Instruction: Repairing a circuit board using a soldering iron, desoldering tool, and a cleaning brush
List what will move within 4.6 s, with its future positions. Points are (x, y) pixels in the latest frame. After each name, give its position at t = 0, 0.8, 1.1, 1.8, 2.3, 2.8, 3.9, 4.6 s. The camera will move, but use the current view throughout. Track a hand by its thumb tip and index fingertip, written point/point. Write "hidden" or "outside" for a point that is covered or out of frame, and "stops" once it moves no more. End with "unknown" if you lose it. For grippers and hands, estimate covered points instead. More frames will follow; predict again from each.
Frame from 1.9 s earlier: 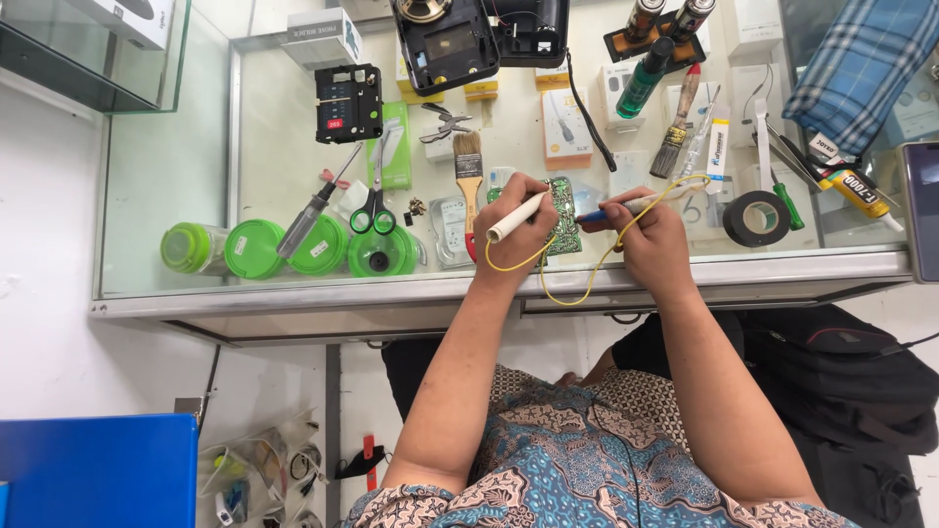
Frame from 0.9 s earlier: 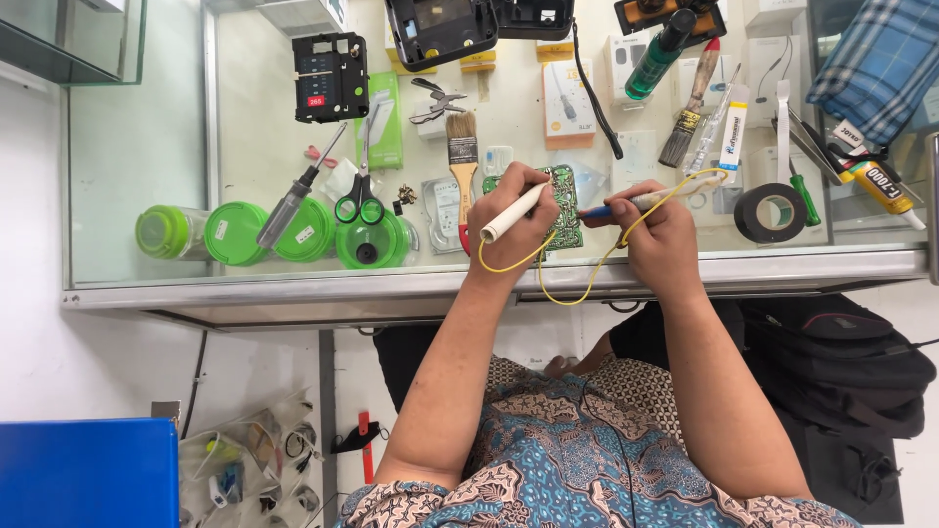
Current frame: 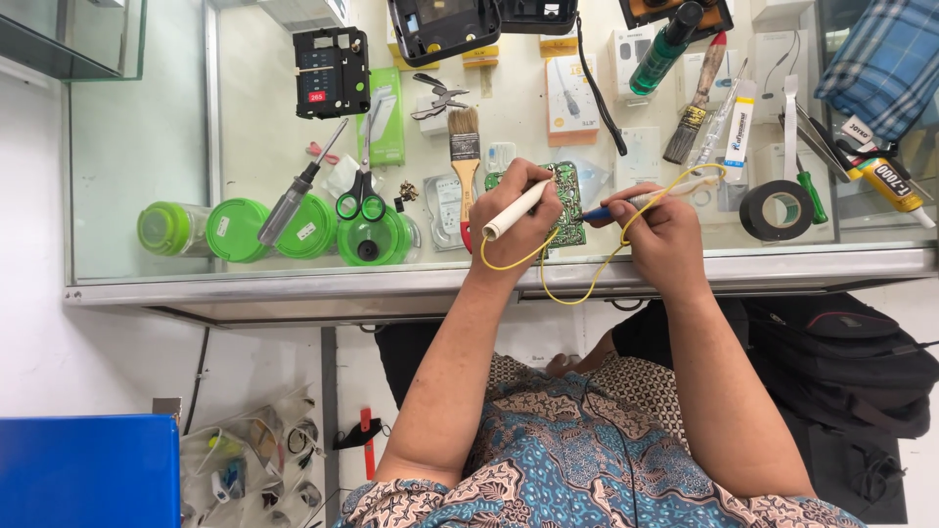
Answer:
right hand: (609, 198)/(603, 212) (611, 199)/(605, 209) (612, 200)/(606, 206) (611, 199)/(605, 206) (612, 197)/(605, 202) (611, 198)/(606, 203) (609, 200)/(606, 208) (628, 190)/(619, 202)

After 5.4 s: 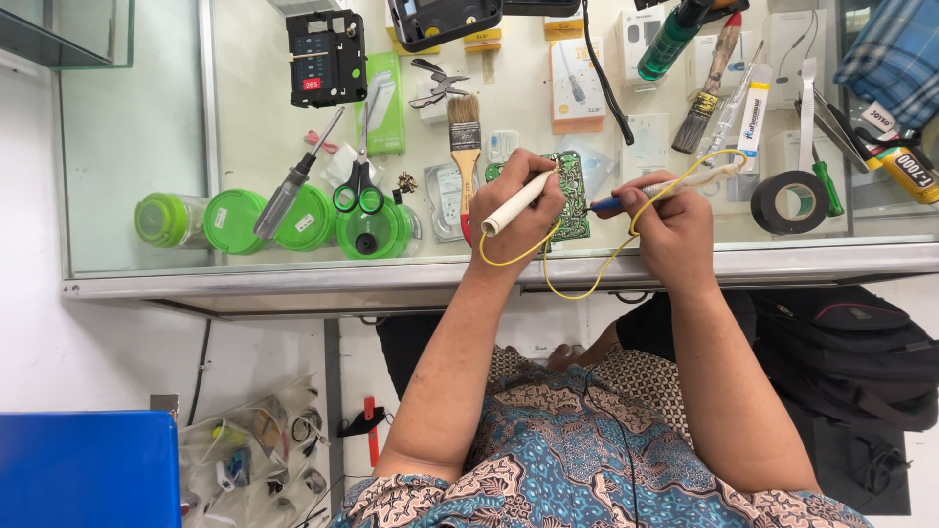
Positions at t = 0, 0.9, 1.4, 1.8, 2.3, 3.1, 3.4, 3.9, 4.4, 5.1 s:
left hand: (551, 177)/(547, 172) (551, 177)/(547, 172) (550, 178)/(546, 171) (549, 177)/(547, 171) (543, 178)/(547, 177) (554, 194)/(556, 197) stops

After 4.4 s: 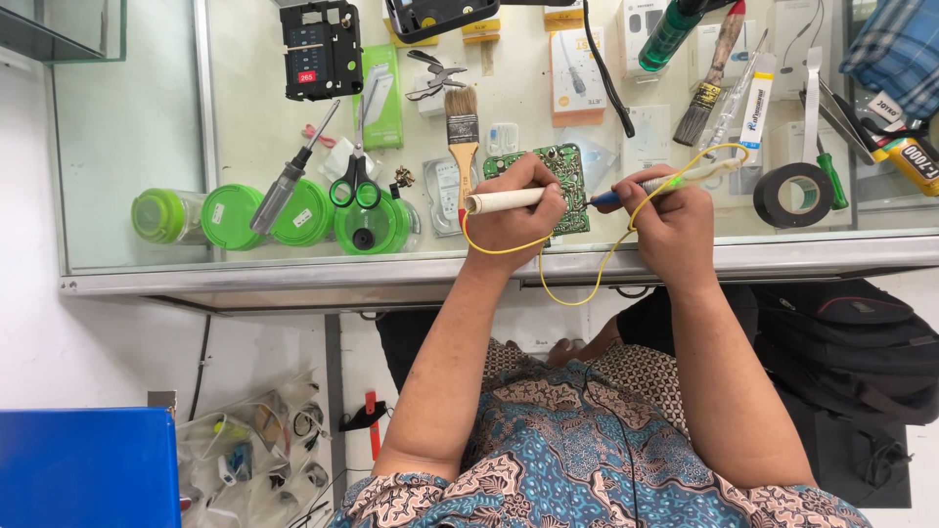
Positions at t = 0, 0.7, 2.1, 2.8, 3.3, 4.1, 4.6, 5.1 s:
left hand: (555, 189)/(553, 191) (554, 188)/(554, 190) (552, 188)/(552, 190) (553, 188)/(553, 191) (553, 189)/(553, 191) (545, 183)/(549, 185) (537, 169)/(539, 174) (557, 170)/(558, 171)

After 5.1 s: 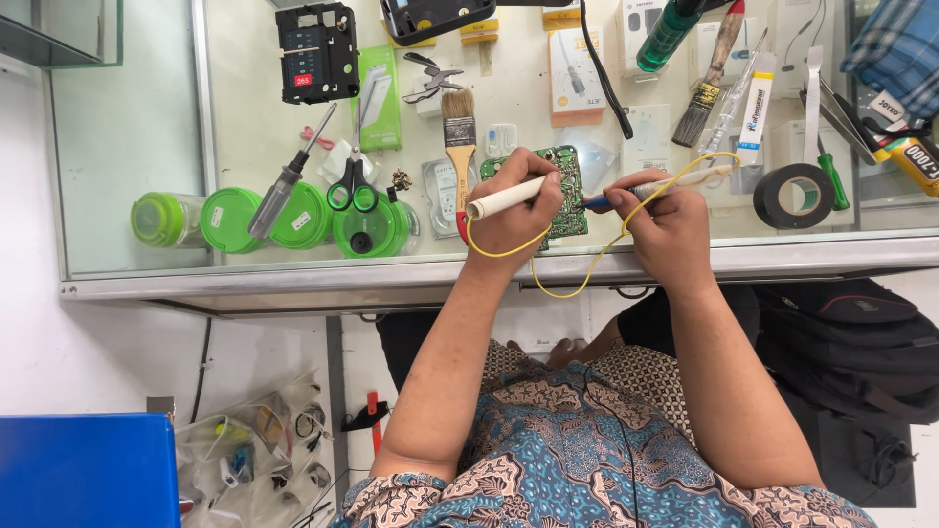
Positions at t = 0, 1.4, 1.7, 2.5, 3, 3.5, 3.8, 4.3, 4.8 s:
white tube test probe with yellow wire: (508, 197) (514, 191) (515, 191) (517, 192) (488, 198) stops
left hand: (554, 174)/(555, 174) (555, 166)/(556, 163) (559, 168)/(556, 165) (558, 169)/(556, 166) (533, 177)/(535, 181) (531, 179)/(535, 185) stops

